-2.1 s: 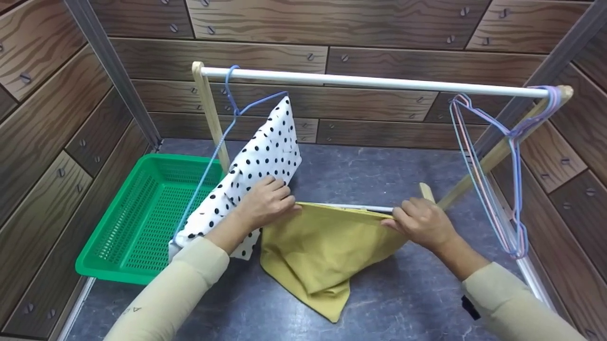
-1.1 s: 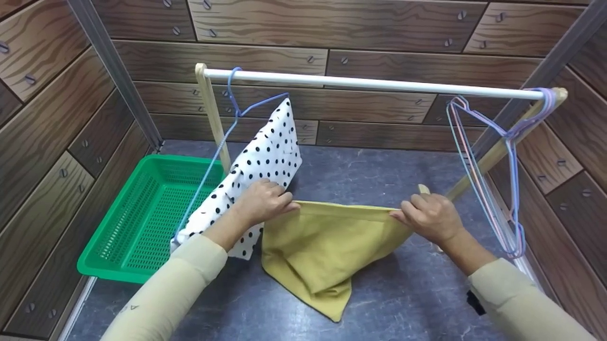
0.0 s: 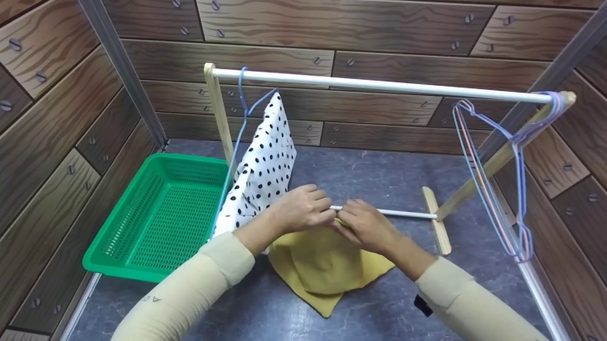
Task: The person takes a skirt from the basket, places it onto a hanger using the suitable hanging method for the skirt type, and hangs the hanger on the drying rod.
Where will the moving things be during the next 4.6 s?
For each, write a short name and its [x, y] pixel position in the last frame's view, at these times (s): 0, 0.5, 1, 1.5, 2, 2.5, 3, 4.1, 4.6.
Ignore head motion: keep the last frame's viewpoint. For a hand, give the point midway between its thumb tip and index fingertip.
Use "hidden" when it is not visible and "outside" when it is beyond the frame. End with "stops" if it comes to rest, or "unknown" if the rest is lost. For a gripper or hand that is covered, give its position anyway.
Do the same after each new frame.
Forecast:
yellow skirt: [325, 262] [332, 250] [335, 247] [340, 243] [344, 235] [352, 216] [364, 201] [350, 213] [357, 213]
left hand: [341, 220] [335, 204] [344, 207] [342, 213] [329, 214] [309, 211] [285, 184] [310, 147] [307, 149]
right hand: [345, 227] [360, 217] [360, 210] [369, 203] [383, 189] [414, 168] [462, 160] [453, 172] [440, 165]

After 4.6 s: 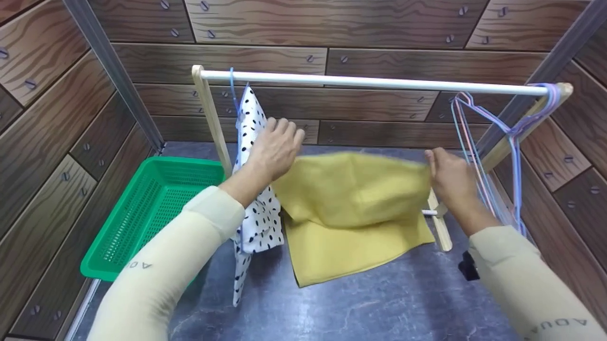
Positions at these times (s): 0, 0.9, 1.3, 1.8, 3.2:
yellow skirt: [353, 212] [352, 227] [352, 227] [351, 223] [355, 228]
left hand: [301, 148] [333, 207] [331, 228] [333, 267] [320, 273]
right hand: [436, 162] [400, 208] [392, 219] [379, 247] [367, 275]

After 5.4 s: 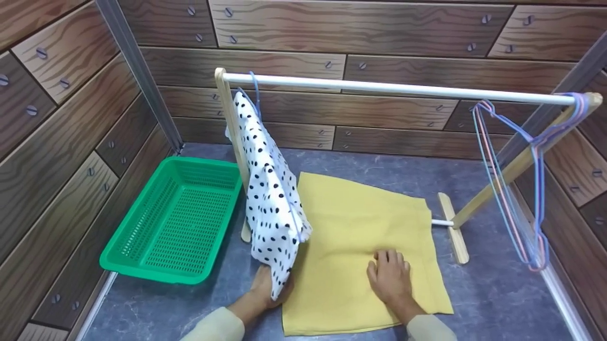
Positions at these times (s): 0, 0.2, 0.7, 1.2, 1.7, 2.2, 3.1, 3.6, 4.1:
right hand: [380, 262] [386, 263] [406, 254] [419, 242] [438, 222] [463, 204] [546, 187] [551, 187] [544, 179]

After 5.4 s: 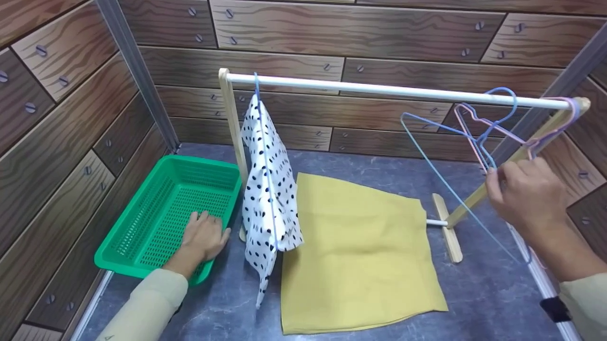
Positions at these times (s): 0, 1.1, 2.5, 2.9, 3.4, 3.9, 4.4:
blue wire hanger: [474, 172] [443, 229] [458, 236] [457, 236] [459, 239] [454, 243] [448, 243]
left hand: [235, 231] [235, 230] [293, 313] [332, 322] [382, 314] [423, 311] [416, 311]
right hand: [501, 178] [468, 229] [479, 241] [480, 242] [482, 243] [473, 245] [465, 249]

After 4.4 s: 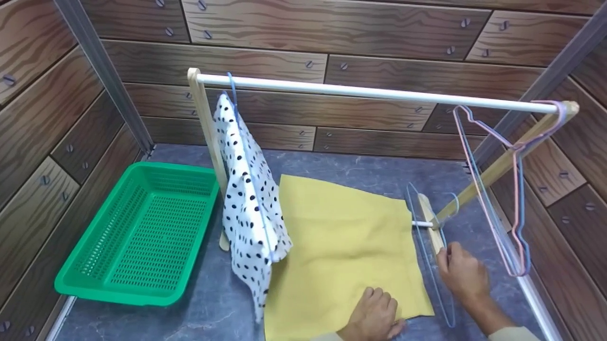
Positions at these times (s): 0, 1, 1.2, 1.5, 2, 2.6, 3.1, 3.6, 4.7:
yellow skirt: [344, 260] [331, 250] [325, 246] [322, 246] [335, 254] [337, 257] [331, 255] stops
blue wire hanger: [434, 246] [423, 250] [420, 248] [416, 248] [413, 252] [405, 257] [394, 261] [390, 258] [397, 266]
left hand: [402, 316] [380, 273] [370, 262] [367, 263] [384, 294] [388, 300] [383, 250] [391, 237] [401, 265]
right hand: [451, 252] [438, 253] [434, 250] [431, 248] [421, 250] [412, 258] [404, 264] [397, 270] [413, 268]

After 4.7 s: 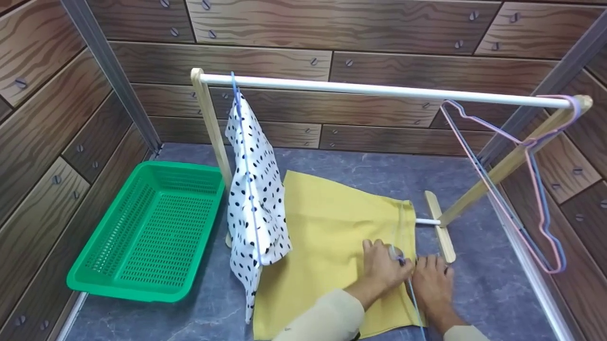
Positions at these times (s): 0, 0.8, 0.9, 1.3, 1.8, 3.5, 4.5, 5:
yellow skirt: [338, 254] [338, 254] [338, 254] [336, 252] [334, 253] [320, 253] stops
blue wire hanger: [403, 265] [400, 261] [399, 261] [400, 260] [399, 261] [375, 254] stops
left hand: [407, 264] [403, 259] [404, 258] [402, 257] [399, 258] [377, 246] stops
right hand: [420, 267] [418, 263] [417, 261] [415, 255] [415, 278] [408, 281] [387, 230] [385, 234]

